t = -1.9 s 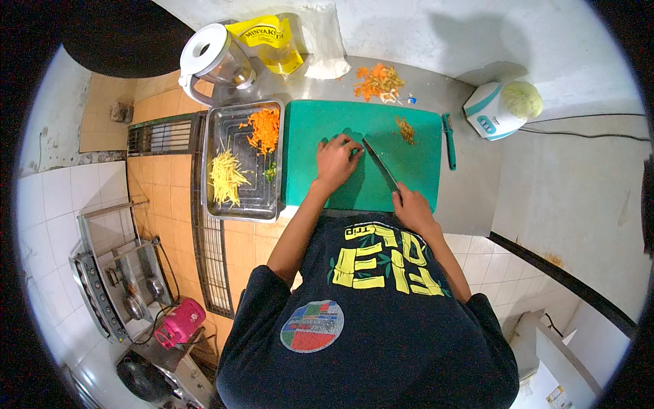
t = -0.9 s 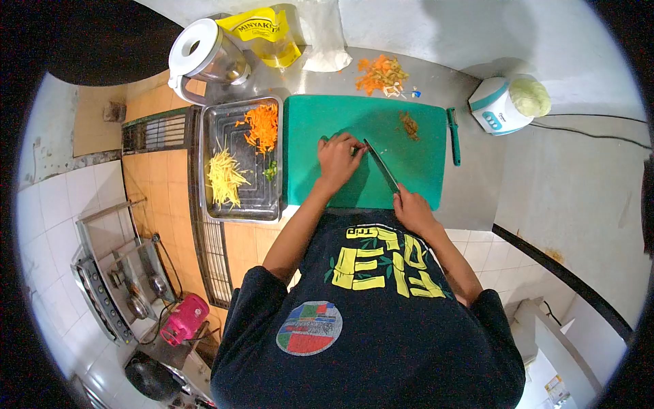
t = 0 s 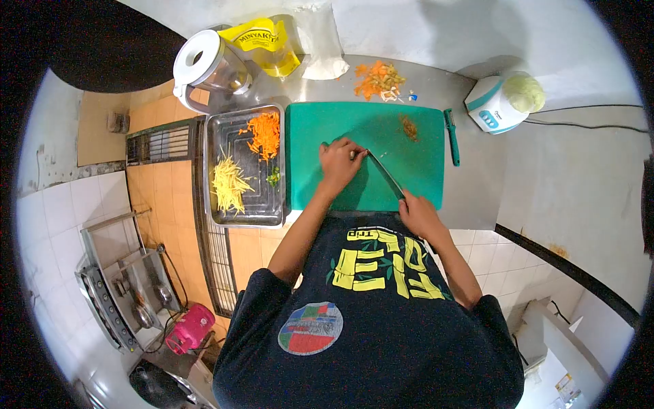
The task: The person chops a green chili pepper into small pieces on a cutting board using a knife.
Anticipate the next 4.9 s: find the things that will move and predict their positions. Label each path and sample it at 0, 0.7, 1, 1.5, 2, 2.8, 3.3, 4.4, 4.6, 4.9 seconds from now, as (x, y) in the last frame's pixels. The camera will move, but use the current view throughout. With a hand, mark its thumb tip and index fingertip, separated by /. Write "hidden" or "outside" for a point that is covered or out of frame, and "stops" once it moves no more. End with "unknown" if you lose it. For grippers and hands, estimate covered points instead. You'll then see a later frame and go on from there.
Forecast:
kitchen knife: (390, 179) (386, 174) (386, 175) (384, 169) (387, 169) (389, 185) (388, 175) (383, 167) (381, 169) (379, 170)
right hand: (401, 203)/(404, 194) (397, 199)/(401, 191) (396, 200)/(399, 190) (393, 191)/(396, 180) (394, 194)/(397, 185) (400, 208)/(404, 202) (397, 199)/(399, 192) (395, 192)/(396, 181) stops

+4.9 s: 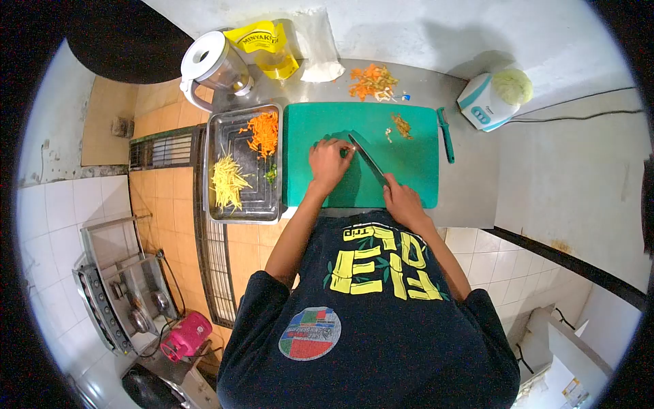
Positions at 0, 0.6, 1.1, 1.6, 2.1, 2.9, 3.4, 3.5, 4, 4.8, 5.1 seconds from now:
small pale green chili piece: (353, 148) (353, 148) (353, 149) (352, 150) (352, 150) (366, 144) stops
left hand: (353, 150)/(348, 148) (350, 151)/(350, 150) (349, 152)/(350, 152) (351, 153)/(348, 151) (353, 153)/(349, 149) (364, 148)/(363, 144) stops

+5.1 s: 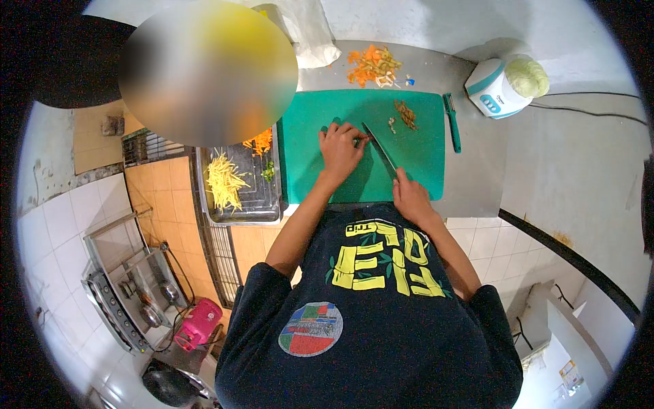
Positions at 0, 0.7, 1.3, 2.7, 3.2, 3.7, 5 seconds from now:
right hand: (395, 183)/(398, 171) (398, 187)/(401, 177) (402, 188)/(405, 176) (398, 188)/(401, 172) (394, 177)/(397, 164) (405, 191)/(409, 180) (399, 188)/(403, 173)

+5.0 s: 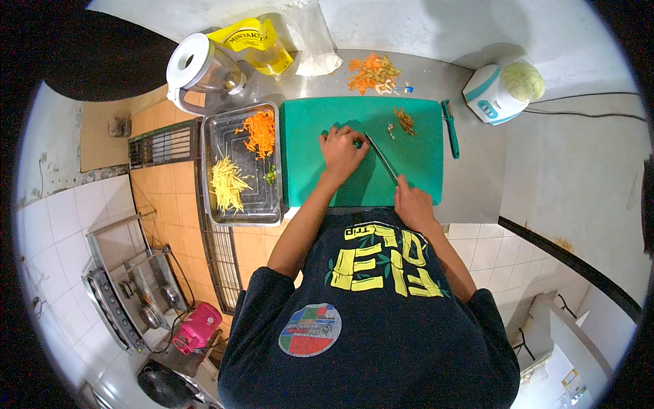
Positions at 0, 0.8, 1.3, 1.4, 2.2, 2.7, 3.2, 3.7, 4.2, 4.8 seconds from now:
kitchen knife: (387, 166) (378, 152) (395, 174) (397, 178) (398, 170) (394, 168) stops
right hand: (398, 193)/(401, 178) (389, 177)/(392, 165) (407, 202)/(410, 189) (408, 203)/(411, 191) (407, 196)/(411, 187) (403, 195)/(408, 185) stops

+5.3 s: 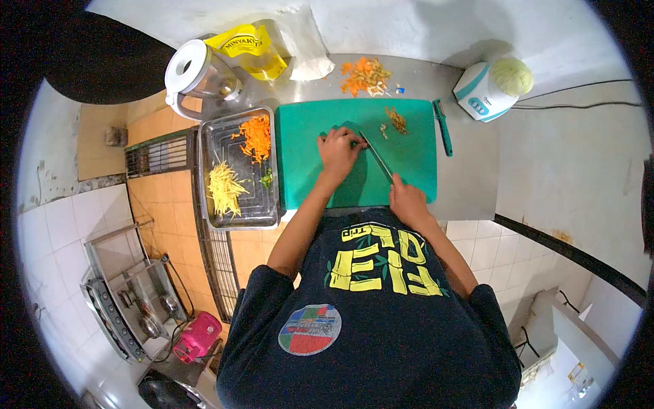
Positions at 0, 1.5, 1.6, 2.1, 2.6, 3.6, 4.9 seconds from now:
small pale green chili piece: (363, 144) (359, 144) (359, 144) (359, 145) (348, 149) stops
left hand: (362, 147)/(360, 144) (359, 148)/(354, 144) (359, 147)/(354, 144) (357, 146)/(354, 145) (352, 149)/(350, 148) stops

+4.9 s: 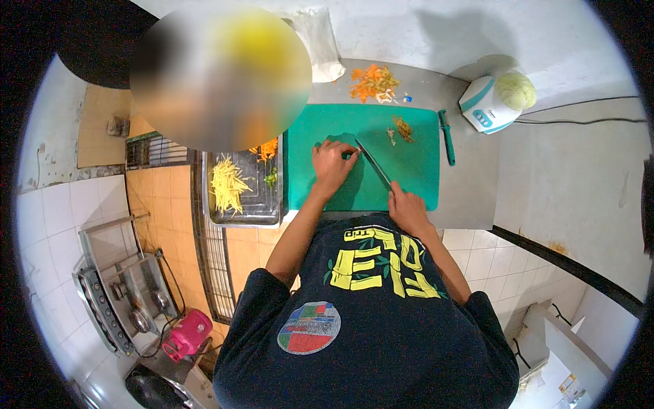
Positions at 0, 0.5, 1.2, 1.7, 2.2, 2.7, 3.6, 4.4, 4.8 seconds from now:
kitchen knife: (380, 172) (378, 170) (372, 159) (384, 170) (388, 163) (385, 165) (393, 176) (388, 169) (382, 162)
right hand: (391, 196)/(393, 186) (390, 194)/(392, 186) (382, 181)/(385, 172) (394, 194)/(398, 187) (397, 188)/(401, 181) (394, 191)/(398, 179) (403, 202)/(406, 190) (398, 193)/(400, 181) (390, 188)/(394, 176)

